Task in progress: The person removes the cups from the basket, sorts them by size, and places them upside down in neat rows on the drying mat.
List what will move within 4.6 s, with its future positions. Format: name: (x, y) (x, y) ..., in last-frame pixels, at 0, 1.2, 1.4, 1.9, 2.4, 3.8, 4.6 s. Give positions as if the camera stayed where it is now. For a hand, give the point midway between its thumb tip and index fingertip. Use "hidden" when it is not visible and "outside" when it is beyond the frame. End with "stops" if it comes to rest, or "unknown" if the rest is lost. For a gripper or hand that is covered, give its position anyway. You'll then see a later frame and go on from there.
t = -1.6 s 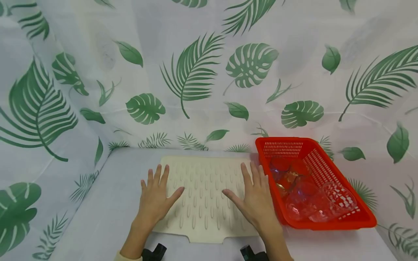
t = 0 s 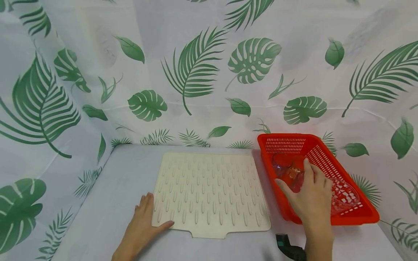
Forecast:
pink translucent cup: (303, 195) (303, 195) (303, 195) (302, 193) (303, 192) (300, 179) (266, 180)
right hand: (299, 171) (308, 180) (307, 181) (308, 186) (309, 188) (312, 170) (274, 173)

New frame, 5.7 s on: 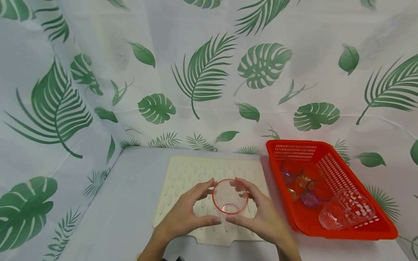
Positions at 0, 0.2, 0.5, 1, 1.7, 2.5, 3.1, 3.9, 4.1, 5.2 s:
pink translucent cup: (230, 202) (226, 204) (225, 205) (220, 208) (216, 208) (204, 200) (211, 203) (199, 199) (199, 194) (195, 165)
left hand: (224, 198) (225, 200) (226, 201) (227, 204) (223, 202) (207, 194) (194, 208) (196, 209) (189, 209) (171, 218)
right hand: (237, 196) (234, 197) (233, 198) (230, 204) (220, 211) (219, 215) (235, 198) (224, 184) (220, 179) (205, 152)

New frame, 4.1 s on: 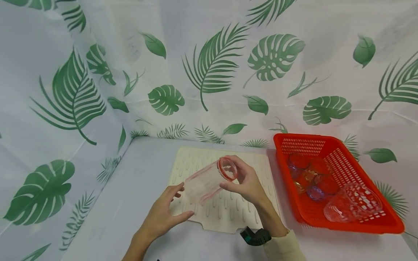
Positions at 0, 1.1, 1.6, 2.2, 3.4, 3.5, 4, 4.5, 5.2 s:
pink translucent cup: (207, 183) (203, 156) (197, 152) (193, 151) stops
left hand: (197, 198) (179, 206) (179, 206) unknown
right hand: (228, 170) (213, 144) (203, 143) (199, 142) (200, 138) (201, 136) (201, 133) (206, 134) (225, 144)

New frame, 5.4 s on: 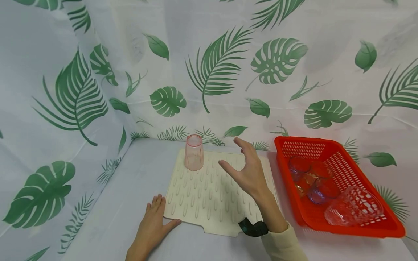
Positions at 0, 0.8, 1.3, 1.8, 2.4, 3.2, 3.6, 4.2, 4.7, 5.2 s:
clear colorless cup: (353, 207) (353, 207) (353, 207) (353, 207) (353, 207) (353, 207) (353, 207) (350, 203) (350, 203) (355, 194)
right hand: (234, 151) (263, 162) (285, 165) (327, 164) (369, 177) (377, 192) (372, 196) (367, 200) (369, 202) (373, 191)

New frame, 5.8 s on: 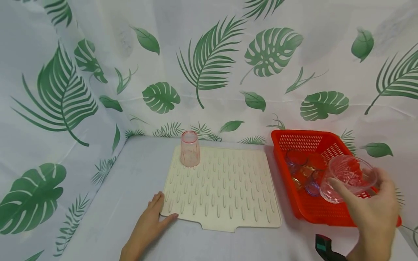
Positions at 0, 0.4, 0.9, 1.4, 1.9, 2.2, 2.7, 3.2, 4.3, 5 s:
clear colorless cup: (346, 179) (331, 178) (301, 177) (263, 184) (236, 191) (231, 193) (225, 197) (220, 200) (199, 190) (212, 185)
left hand: (177, 203) (188, 194) (212, 185) (229, 190) (232, 194) (230, 191) (229, 193) (228, 194) (206, 182) (196, 186)
right hand: (361, 172) (340, 167) (305, 168) (269, 176) (246, 184) (240, 187) (235, 192) (232, 195) (207, 205) (240, 185)

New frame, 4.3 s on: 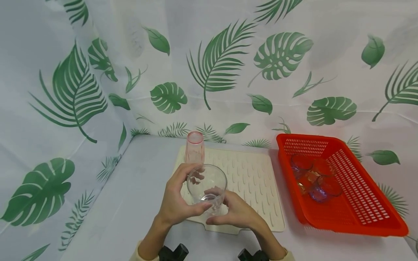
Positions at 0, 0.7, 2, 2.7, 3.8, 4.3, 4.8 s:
clear colorless cup: (208, 190) (222, 185) (230, 179) (235, 160) (227, 155) stops
left hand: (213, 182) (204, 186) (196, 195) (187, 200) unknown
right hand: (213, 206) (246, 187) (247, 170) (245, 149) (235, 145) stops

